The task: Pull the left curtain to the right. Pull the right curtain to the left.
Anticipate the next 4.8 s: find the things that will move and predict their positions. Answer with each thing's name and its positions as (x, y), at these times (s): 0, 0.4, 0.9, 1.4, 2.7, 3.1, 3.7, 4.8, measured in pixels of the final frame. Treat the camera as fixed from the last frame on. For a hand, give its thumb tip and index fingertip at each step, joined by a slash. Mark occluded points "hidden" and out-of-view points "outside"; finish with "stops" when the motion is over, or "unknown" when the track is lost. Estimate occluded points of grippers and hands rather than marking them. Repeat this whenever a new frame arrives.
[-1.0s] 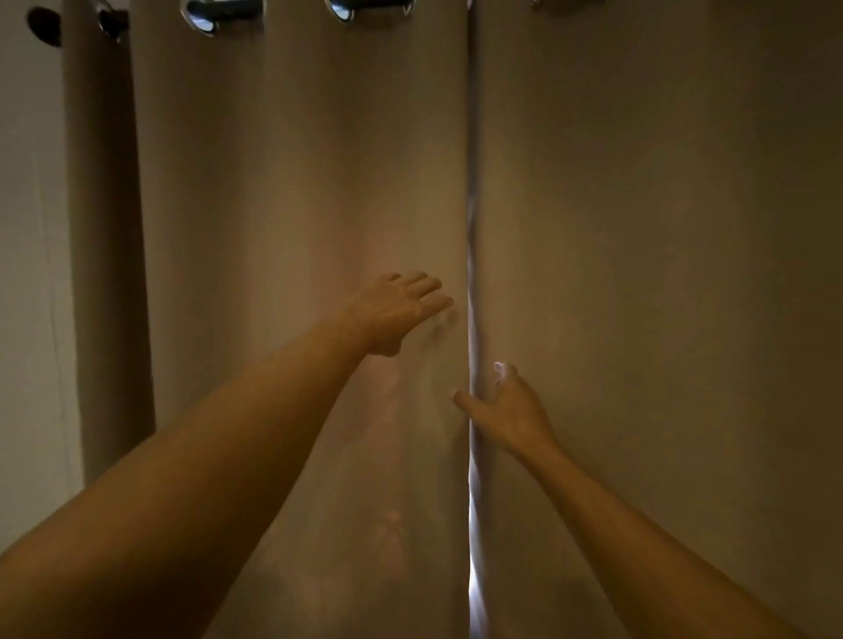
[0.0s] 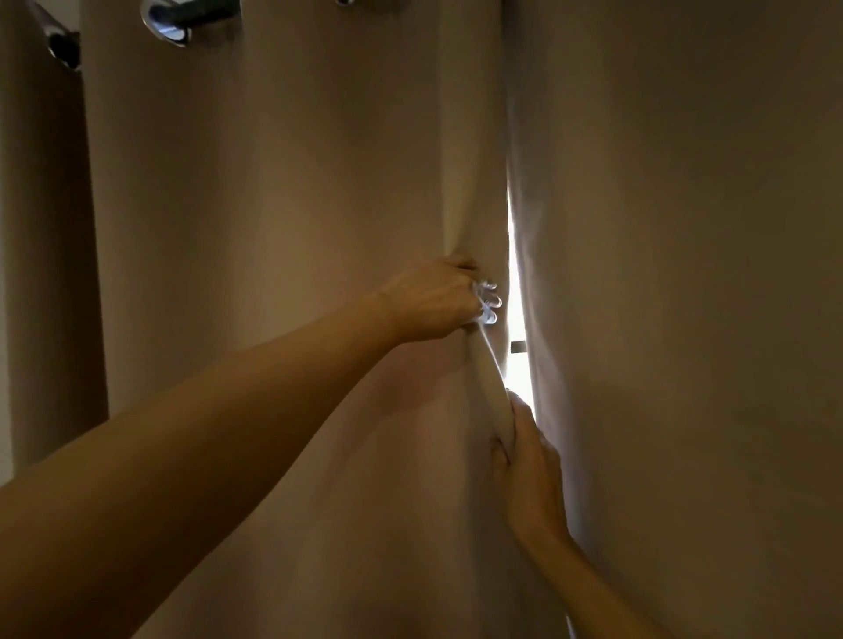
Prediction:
beige grommet curtain panel: (283, 303) (251, 296) (210, 321) (152, 337) (68, 319) hidden hidden hidden
beige grommet curtain panel: (685, 316) (685, 316) (685, 316) (685, 316) (685, 316) (685, 316) (685, 316) (788, 282)
left hand: (468, 315)/(489, 315) (378, 303)/(404, 312) (245, 316)/(301, 315) (149, 322)/(201, 325) outside/(26, 341) unknown
right hand: (500, 432)/(506, 387) (416, 409)/(416, 406) (339, 415)/(334, 414) (252, 413)/(254, 413) (112, 433)/(113, 436) (131, 443)/(152, 414) (444, 340)/(473, 297) (616, 396)/(662, 335)

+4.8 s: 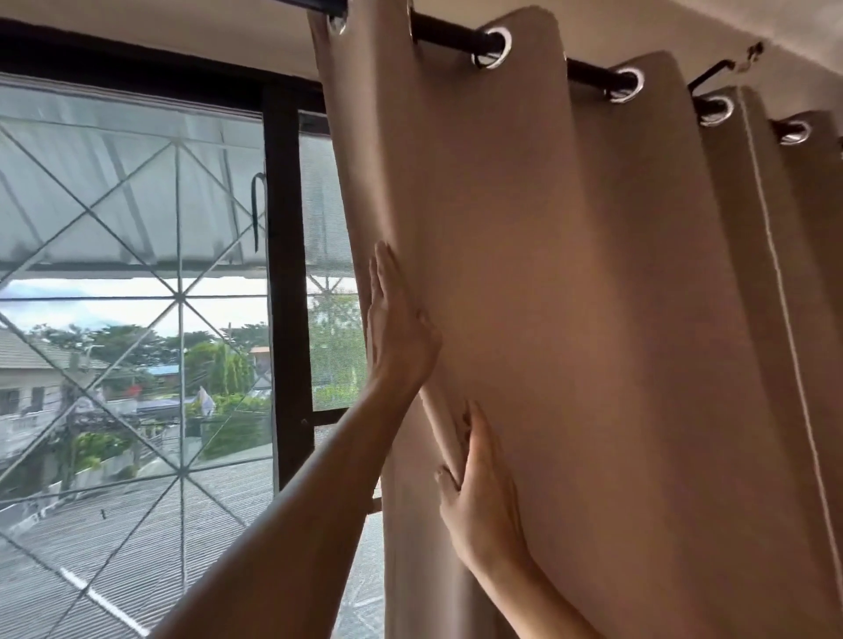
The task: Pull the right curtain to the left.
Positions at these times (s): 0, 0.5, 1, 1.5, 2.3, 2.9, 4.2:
beige grommet curtain panel: (553, 356) (574, 352) (614, 325) (670, 312) (695, 305) (721, 295) (790, 359)
left hand: (417, 317)/(373, 241) (483, 313)/(447, 232) (558, 296)/(528, 230) (632, 289)/(610, 228) (698, 291)/(690, 238) (740, 290)/(722, 244) (706, 390)/(656, 341)
right hand: (432, 468)/(471, 403) (526, 434)/(515, 397) (628, 413)/(607, 378) (713, 385)/(689, 358) (774, 373)/(751, 353) (797, 368)/(776, 344) (829, 396)/(795, 353)

